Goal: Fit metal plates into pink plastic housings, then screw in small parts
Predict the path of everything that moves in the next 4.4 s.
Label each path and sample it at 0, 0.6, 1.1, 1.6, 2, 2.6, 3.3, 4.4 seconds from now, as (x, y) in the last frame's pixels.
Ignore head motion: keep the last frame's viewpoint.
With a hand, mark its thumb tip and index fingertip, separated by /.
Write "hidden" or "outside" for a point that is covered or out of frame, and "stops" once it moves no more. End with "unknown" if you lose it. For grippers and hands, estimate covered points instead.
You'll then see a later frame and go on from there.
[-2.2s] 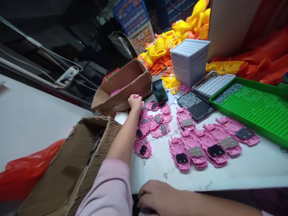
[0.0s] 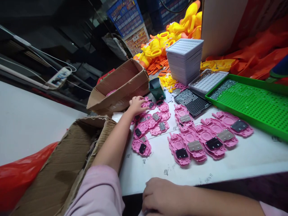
pink housing with black plate: (149, 105) (148, 103) (141, 96) (155, 116) (152, 116) (155, 116) (170, 125) (160, 131)
left hand: (148, 108)/(147, 103) (153, 104)/(151, 104) (132, 93)/(138, 95) (153, 118)/(150, 116) (151, 117)/(149, 113) (154, 120)/(155, 115) (170, 130)/(171, 123) (157, 139)/(159, 128)
right hand: outside/(143, 212) outside/(143, 212) outside (172, 88)/(174, 89) (171, 90)/(172, 87) (164, 94)/(167, 94) (176, 113)/(176, 114) (147, 108)/(143, 107)

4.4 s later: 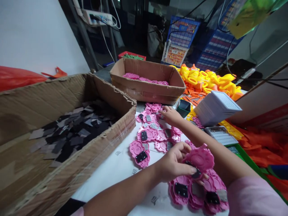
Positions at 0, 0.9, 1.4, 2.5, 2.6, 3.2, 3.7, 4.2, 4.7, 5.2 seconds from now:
pink housing with black plate: (198, 162) (194, 155) (209, 170) (201, 175) (199, 172) (188, 158) (171, 167) (166, 177) (164, 180) (164, 180)
pink housing with black plate: (147, 135) (147, 135) (147, 135) (147, 135) (147, 135) (147, 135) (147, 135) (147, 135) (152, 134) (158, 132)
left hand: (200, 173)/(190, 155) (192, 149)/(191, 142) (205, 173)/(198, 152) (197, 158)/(195, 158) (196, 156)/(191, 157) (188, 142)/(185, 137) (176, 153)/(175, 152) (168, 157)/(168, 158) (154, 141)/(150, 129) (153, 134)/(152, 127)
right hand: (163, 116)/(159, 113) (206, 132)/(206, 125) (201, 159)/(208, 154) (201, 172)/(204, 162) (211, 181)/(207, 164) (219, 170)/(218, 158) (210, 162)/(211, 155) (206, 163)/(209, 156) (220, 146)/(220, 144) (193, 119)/(195, 119)

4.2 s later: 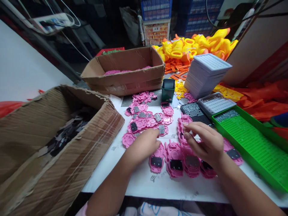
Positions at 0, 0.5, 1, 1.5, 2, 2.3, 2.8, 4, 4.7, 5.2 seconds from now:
pink housing with black plate: (137, 125) (140, 123) (143, 120) (147, 117) (172, 141) (176, 144) (178, 146) (182, 150) (177, 154) (170, 148)
left hand: (158, 140)/(159, 141) (144, 129)/(139, 120) (140, 124)/(139, 118) (155, 121)/(148, 113) (181, 146)/(174, 138) (179, 150)/(176, 143) (180, 152)/(180, 146) (183, 152)/(179, 147) (185, 158)/(179, 153) (175, 148)/(170, 143)
right hand: (186, 135)/(183, 128) (202, 115)/(202, 113) (183, 97)/(186, 96) (182, 94)/(180, 95) (188, 134)/(192, 133) (182, 138)/(185, 139) (182, 138)/(185, 139) (184, 148)/(188, 151) (162, 117)/(160, 118) (147, 104)/(145, 104)

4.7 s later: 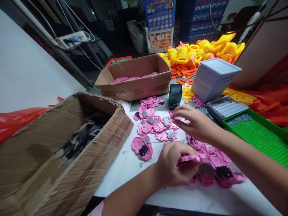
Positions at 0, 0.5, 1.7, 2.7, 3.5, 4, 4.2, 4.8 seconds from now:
pink housing with black plate: (191, 159) (185, 153) (186, 145) (193, 160) (192, 157) (189, 160) (184, 164) (181, 164)
left hand: (200, 164)/(193, 158) (189, 154)/(185, 148) (194, 145)/(184, 131) (191, 144)/(190, 153) (187, 146)/(187, 156) (195, 144)/(192, 151) (189, 143)/(186, 150) (177, 143)/(182, 153)
right hand: (173, 122)/(170, 122) (155, 108)/(153, 109) (205, 142)/(197, 133) (198, 148)/(201, 151) (197, 156)/(196, 148) (195, 156)/(192, 145) (200, 161)/(196, 144) (199, 156)/(194, 147)

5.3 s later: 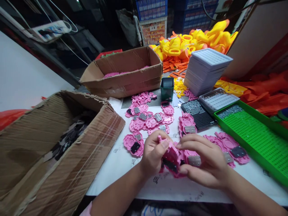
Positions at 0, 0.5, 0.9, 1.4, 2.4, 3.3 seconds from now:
pink housing with black plate: (171, 156) (179, 160) (179, 157) (182, 145) (186, 147) (184, 148)
left hand: (167, 143)/(170, 146) (187, 177)/(189, 155) (183, 167)/(186, 156) (177, 145)/(177, 142) (181, 141)/(182, 138) (176, 150)/(186, 143)
right hand: (180, 167)/(179, 150) (190, 156)/(181, 152) (186, 154)/(180, 151) (181, 150)/(181, 142) (187, 140)/(183, 134) (185, 151)/(186, 142)

